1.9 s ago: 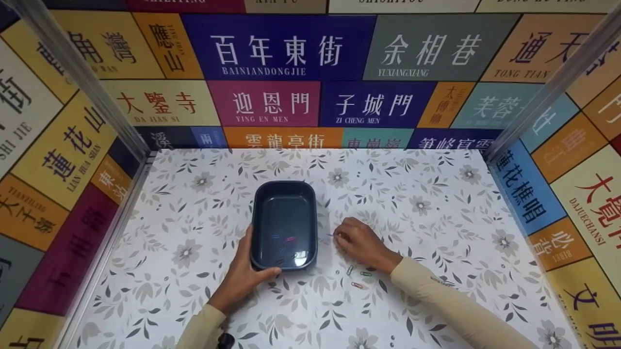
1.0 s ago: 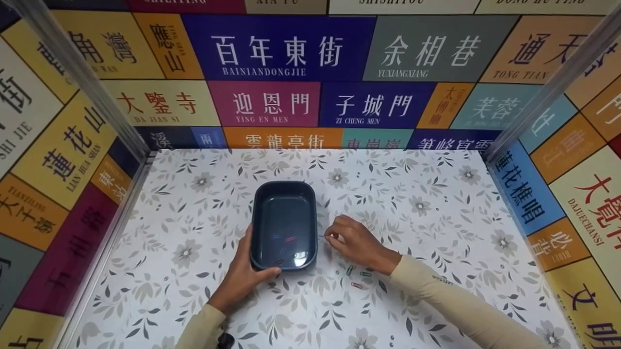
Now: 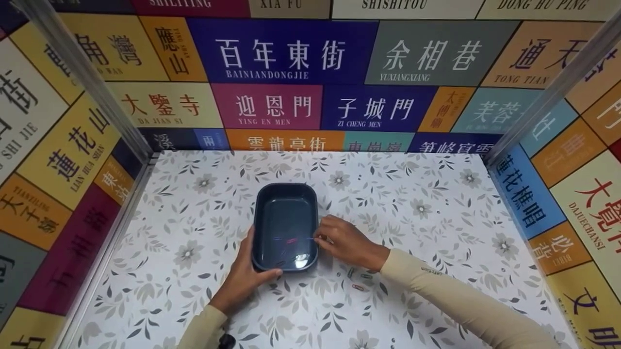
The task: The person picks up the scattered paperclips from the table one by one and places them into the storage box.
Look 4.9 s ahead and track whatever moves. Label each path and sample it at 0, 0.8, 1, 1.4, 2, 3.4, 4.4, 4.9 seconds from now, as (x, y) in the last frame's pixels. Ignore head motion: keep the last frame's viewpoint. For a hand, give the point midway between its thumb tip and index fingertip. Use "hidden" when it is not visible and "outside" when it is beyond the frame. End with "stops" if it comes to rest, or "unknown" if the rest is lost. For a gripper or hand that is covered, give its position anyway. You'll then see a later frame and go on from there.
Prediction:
blue paperclip: (310, 238) (299, 237) (295, 236) (291, 235) (287, 235) stops
right hand: (321, 235) (309, 233) (308, 232) (304, 231) (299, 231) (295, 225) (297, 221) (311, 221)

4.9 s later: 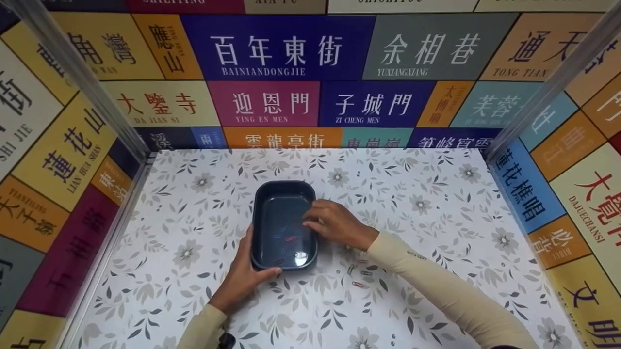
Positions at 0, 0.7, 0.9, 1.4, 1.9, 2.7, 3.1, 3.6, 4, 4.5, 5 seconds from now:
right hand: (310, 219) (326, 228) (331, 229) (344, 234) (353, 243) (363, 254) (368, 256) stops

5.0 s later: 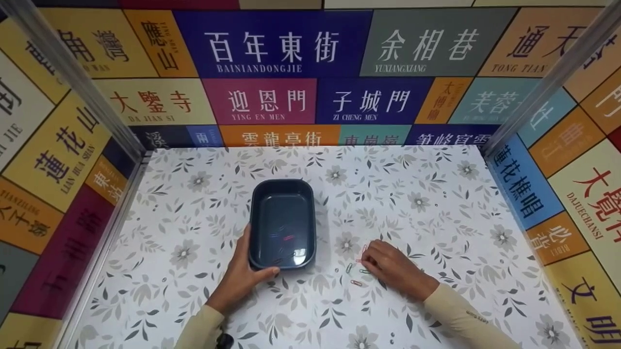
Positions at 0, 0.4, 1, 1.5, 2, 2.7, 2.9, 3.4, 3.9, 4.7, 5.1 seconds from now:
pink paperclip: (359, 261) (359, 261) (359, 260) (353, 259) (345, 256) (333, 252) (326, 249) (313, 248) (300, 249) (289, 248) (286, 248)
right hand: (368, 257) (369, 258) (368, 257) (364, 257) (356, 252) (344, 247) (338, 245) (325, 245) (312, 245) (298, 244) (296, 243)

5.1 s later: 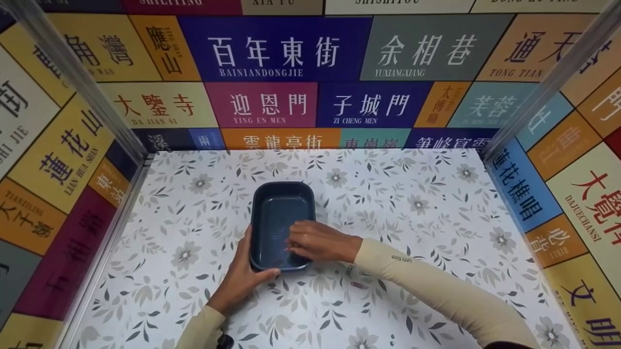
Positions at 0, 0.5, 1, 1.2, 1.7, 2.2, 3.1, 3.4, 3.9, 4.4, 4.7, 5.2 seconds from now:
right hand: (297, 245) (292, 244) (288, 245) (288, 246) (287, 248) (291, 241) (313, 244) (320, 242) (335, 244) (352, 243) (361, 240) (370, 238)

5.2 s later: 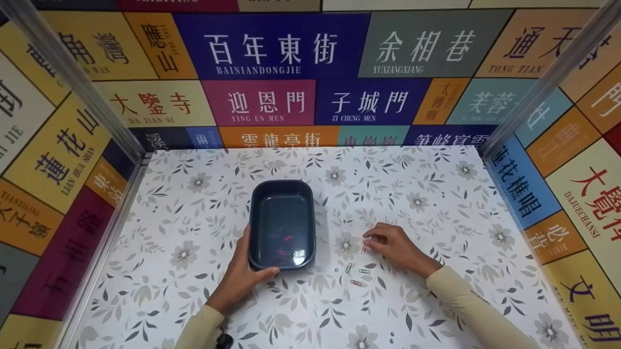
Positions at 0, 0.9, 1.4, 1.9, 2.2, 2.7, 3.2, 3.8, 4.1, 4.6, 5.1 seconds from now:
pink paperclip: (364, 249) (364, 249) (363, 249) (362, 250) (361, 251) (362, 250) (360, 250) (358, 250) (354, 250) (343, 250) (332, 254)
right hand: (369, 236) (368, 242) (368, 241) (369, 245) (370, 247) (371, 247) (370, 247) (366, 246) (363, 246) (353, 248) (341, 249)

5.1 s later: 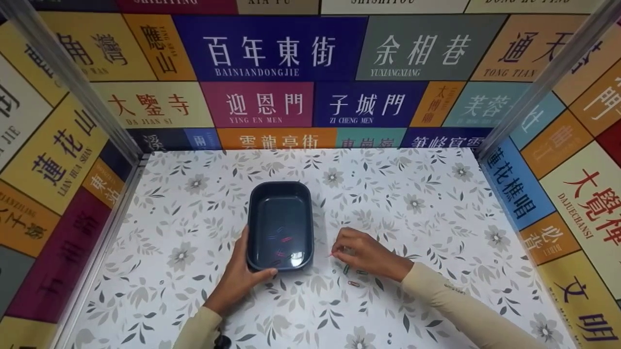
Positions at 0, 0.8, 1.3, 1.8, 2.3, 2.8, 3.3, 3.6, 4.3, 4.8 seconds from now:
pink paperclip: (330, 255) (316, 257) (308, 255) (303, 250) (299, 242) (293, 237) (290, 233) (287, 230) (282, 228) (282, 225)
right hand: (339, 250) (325, 252) (318, 250) (312, 244) (310, 237) (304, 230) (298, 227) (296, 225) (290, 222) (292, 219)

